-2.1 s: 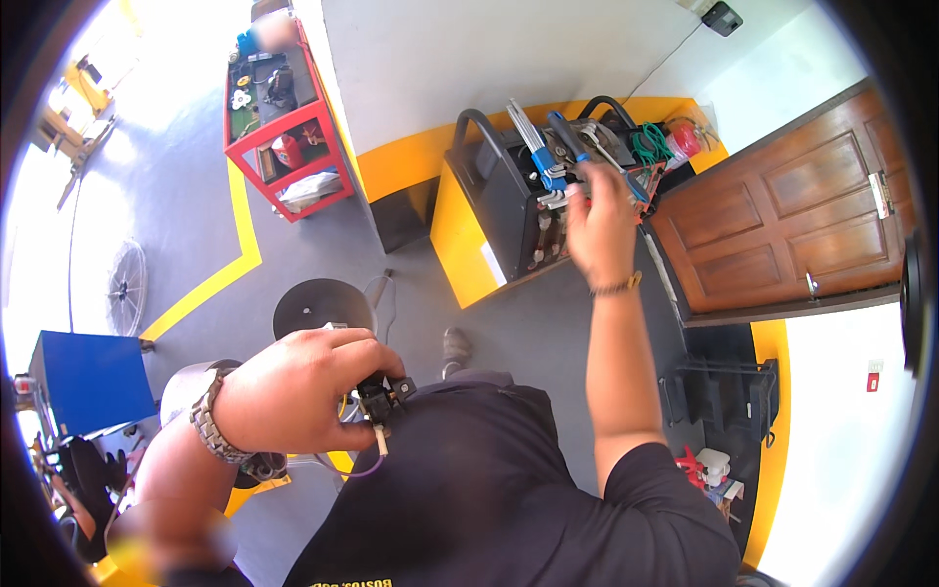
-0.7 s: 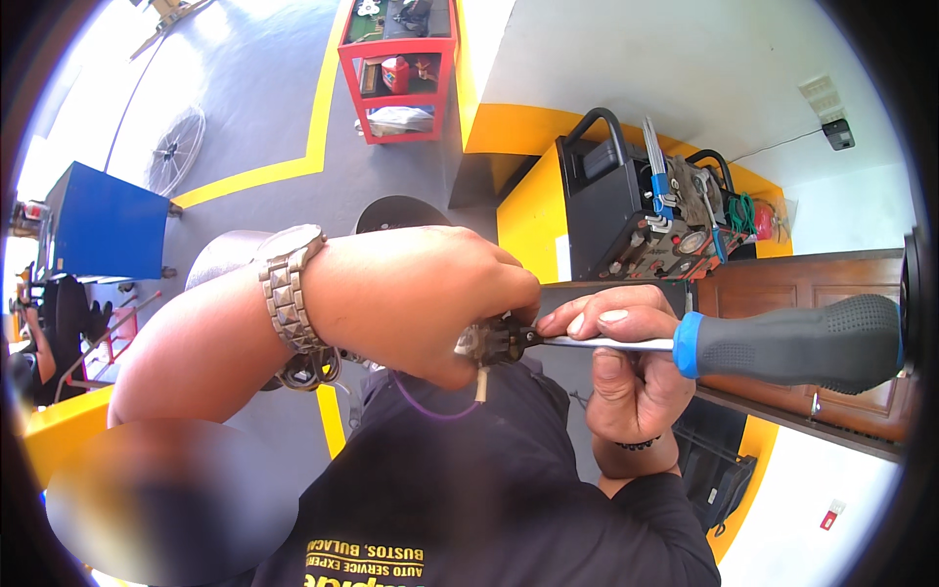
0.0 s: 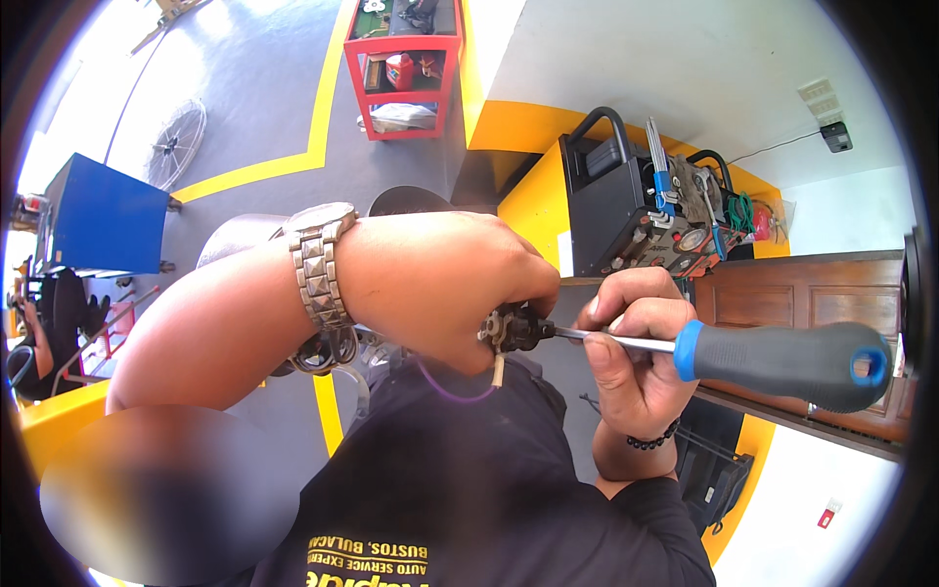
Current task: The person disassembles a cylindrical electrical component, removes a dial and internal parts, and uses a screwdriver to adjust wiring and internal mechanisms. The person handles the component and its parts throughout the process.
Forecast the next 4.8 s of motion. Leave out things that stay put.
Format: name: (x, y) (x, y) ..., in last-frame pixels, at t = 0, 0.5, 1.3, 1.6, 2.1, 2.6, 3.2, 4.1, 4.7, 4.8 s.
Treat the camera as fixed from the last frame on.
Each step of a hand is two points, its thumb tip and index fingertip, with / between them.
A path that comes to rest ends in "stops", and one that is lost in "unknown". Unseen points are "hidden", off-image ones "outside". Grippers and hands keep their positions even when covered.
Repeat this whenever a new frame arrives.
screwdriver with gray and blue handle: (704, 351) (703, 359) (685, 369) (709, 335) (690, 349) (720, 320) (726, 334) (709, 315) (800, 317) (775, 291)
black rotary switch with wires: (516, 327) (517, 319) (517, 342) (518, 335) (509, 328) (513, 321) (513, 323) (494, 308) (524, 316) (524, 316)
left hand: (480, 350)/(521, 309) (485, 347)/(529, 308) (482, 365)/(527, 335) (485, 361)/(526, 328) (478, 347)/(498, 317) (478, 336)/(491, 308) (468, 341)/(521, 305) (468, 343)/(514, 303) (490, 344)/(544, 300) (490, 345)/(546, 303)
right hand: (583, 335)/(607, 315) (588, 343)/(598, 321) (568, 357)/(603, 359) (580, 352)/(585, 332) (571, 364)/(584, 317) (581, 351)/(593, 308) (582, 369)/(594, 313) (756, 408)/(670, 157) (825, 370)/(821, 196) (825, 353)/(808, 180)

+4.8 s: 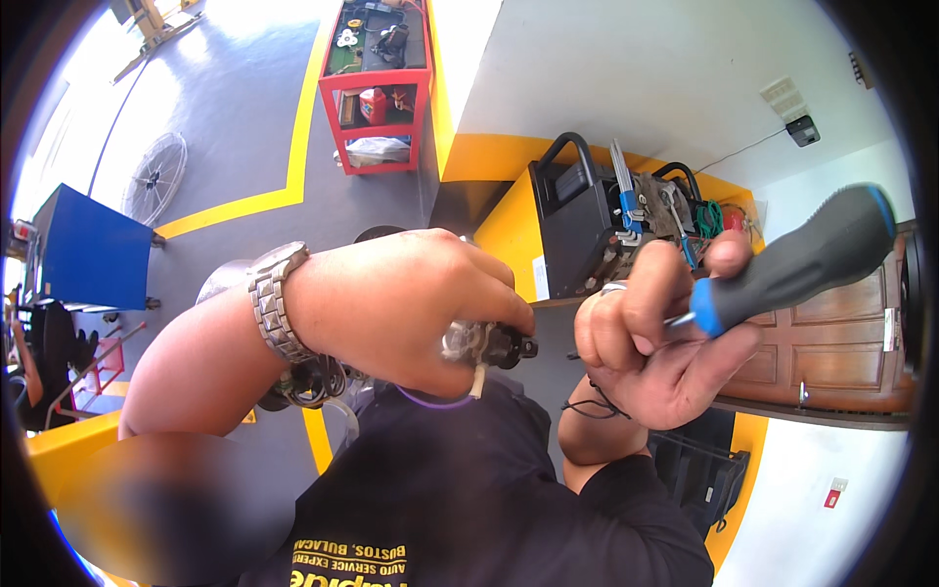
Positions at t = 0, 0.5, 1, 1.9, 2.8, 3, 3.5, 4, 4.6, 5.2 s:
screwdriver with gray and blue handle: (719, 304) (721, 296) (711, 339) (777, 349) (676, 217) (653, 209) stops
black rotary switch with wires: (496, 345) (500, 349) (499, 354) (492, 370) (473, 314) (464, 294) (489, 321) (516, 330) (514, 370) (515, 364)
left hand: (467, 373)/(515, 332) (469, 372)/(526, 335) (465, 378)/(525, 342) (460, 406)/(524, 366) (446, 348)/(496, 289) (442, 336)/(479, 275) (444, 352)/(520, 295) (474, 369)/(498, 305) (472, 357)/(518, 319) (471, 360)/(505, 317)
right hand: (779, 352)/(745, 199) (787, 308)/(750, 165) (785, 357)/(763, 283) (790, 394)/(715, 400) (670, 213)/(680, 212) (652, 212)/(663, 204) (667, 224)/(674, 216) (522, 353)/(506, 318) (559, 304)/(494, 336) (525, 357)/(489, 309)

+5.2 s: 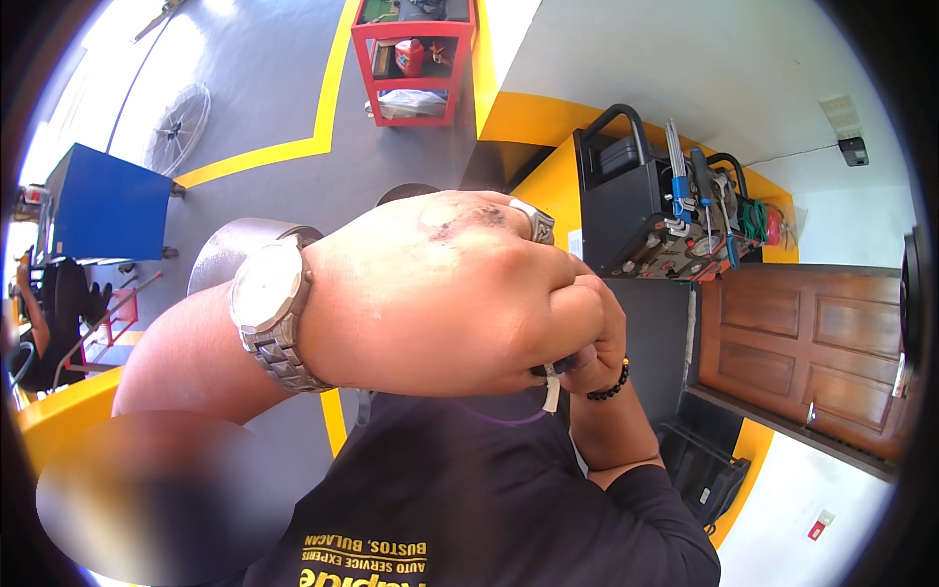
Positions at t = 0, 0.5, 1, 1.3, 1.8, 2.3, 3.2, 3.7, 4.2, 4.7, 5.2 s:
black rotary switch with wires: (558, 365) (570, 388) (580, 333) (579, 349) (552, 356) (534, 420) (561, 415) (578, 412) (588, 318) (590, 351) (577, 370)
left hand: (507, 355)/(557, 314) (522, 374)/(534, 338) (521, 360)/(541, 296) (512, 357)/(539, 299) (498, 381)/(519, 318) (481, 439)/(512, 376) (506, 419)/(543, 366) (528, 392)/(583, 350) (479, 298)/(532, 220) (499, 313)/(522, 279) (485, 336)/(519, 311)
right hand: (569, 358)/(531, 294) (541, 365)/(550, 305) (603, 304)/(521, 273) (564, 324)/(493, 306) (577, 374)/(481, 326) (526, 449)/(476, 434) (521, 379)/(536, 354) (588, 425)/(564, 320) (659, 301)/(592, 245) (661, 329)/(588, 272) (651, 375)/(595, 296)

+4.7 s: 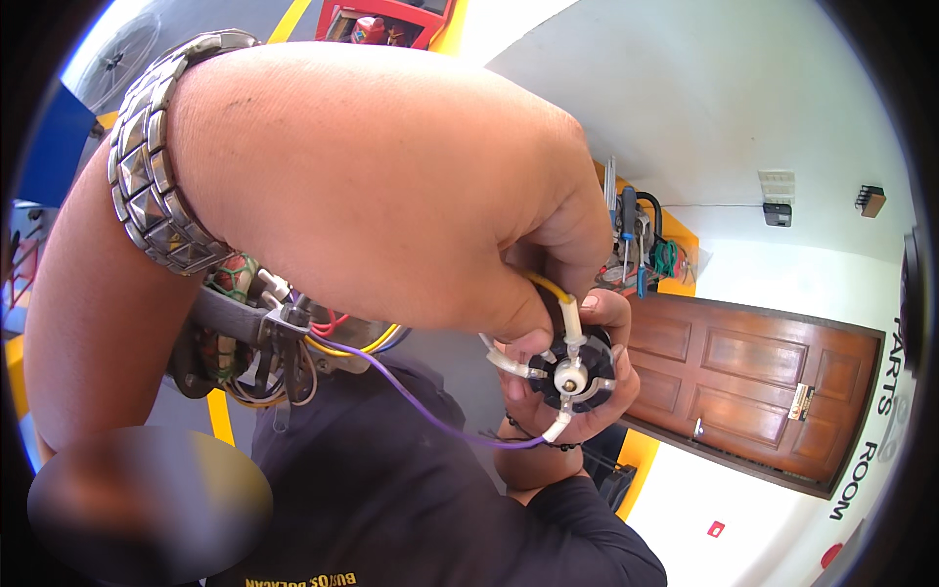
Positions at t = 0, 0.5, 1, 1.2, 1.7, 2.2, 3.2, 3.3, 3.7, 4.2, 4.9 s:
black rotary switch with wires: (572, 373) (568, 391) (560, 409) (560, 410) (554, 402) (549, 392) (545, 366) (545, 366) (546, 362) (538, 318) (530, 306)
left hand: (500, 333)/(521, 300) (488, 356)/(520, 333) (497, 431)/(540, 390) (490, 432)/(547, 388) (463, 371)/(524, 362) (449, 345)/(491, 332) (492, 304)/(513, 301) (494, 302)/(516, 303) (506, 300)/(515, 290) (511, 251)/(527, 245) (505, 220)/(508, 197)
right hand: (626, 355)/(561, 297) (622, 395)/(580, 323) (614, 418)/(582, 364) (611, 438)/(587, 387) (596, 439)/(580, 369) (613, 417)/(575, 340) (596, 342)/(538, 294) (586, 343)/(529, 296) (570, 328)/(518, 291) (566, 308)/(501, 274) (573, 304)/(498, 275)

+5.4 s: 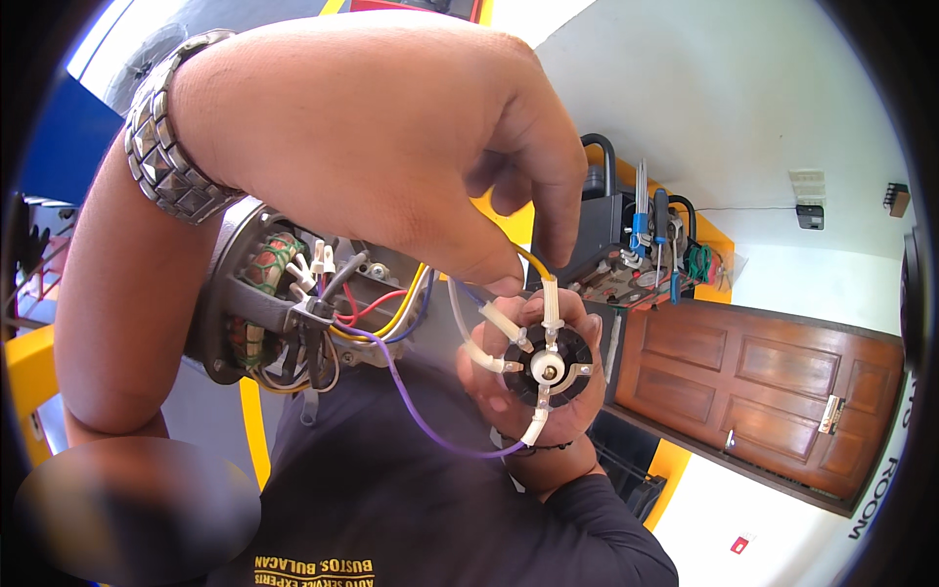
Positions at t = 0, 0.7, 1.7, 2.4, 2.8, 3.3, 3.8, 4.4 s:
black rotary switch with wires: (549, 365) (528, 388) (528, 392) (556, 339) (559, 337) (559, 339) (563, 330) (561, 322)
left hand: (538, 299)/(592, 250) (470, 332)/(538, 285) (464, 394)/(496, 353) (473, 351)/(525, 320) (482, 334)/(568, 306) (468, 318)/(566, 312) (475, 304)/(561, 311) (477, 309)/(555, 294)
right hand: (608, 313)/(527, 299) (635, 382)/(516, 321) (587, 424)/(511, 313) (503, 382)/(607, 294) (516, 374)/(595, 295) (516, 370)/(587, 308) (513, 365)/(586, 307) (521, 348)/(598, 292)

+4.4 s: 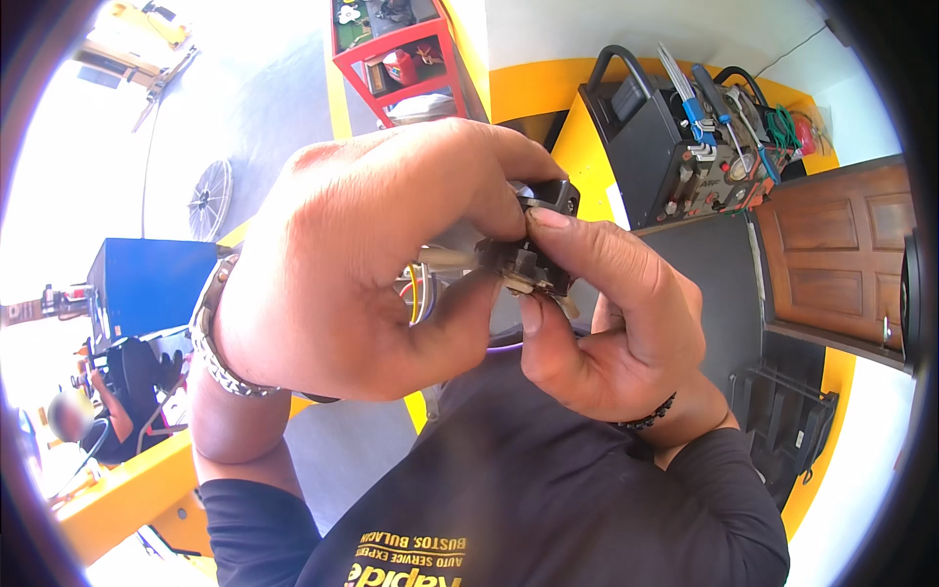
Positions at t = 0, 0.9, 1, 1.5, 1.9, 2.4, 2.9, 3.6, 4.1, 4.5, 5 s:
black rotary switch with wires: (537, 252) (577, 299) (581, 314) (612, 337) (588, 323) (597, 335) (592, 333) (593, 348) (580, 299) (586, 305) (581, 314)
left hand: (450, 273)/(494, 229) (518, 308)/(589, 239) (527, 322)/(565, 267) (543, 325)/(541, 276) (530, 331)/(579, 260) (532, 340)/(567, 288) (543, 354)/(581, 292) (535, 369)/(602, 299) (523, 337)/(571, 257) (534, 346)/(563, 263) (539, 355)/(576, 270)
right hand: (528, 294)/(545, 205) (624, 216)/(553, 232) (618, 228)/(556, 240) (599, 222)/(521, 252) (576, 227)/(508, 242) (537, 314)/(505, 268) (545, 307)/(509, 267) (569, 255)/(502, 271) (646, 237)/(543, 245) (666, 272)/(562, 273) (579, 358)/(536, 279)

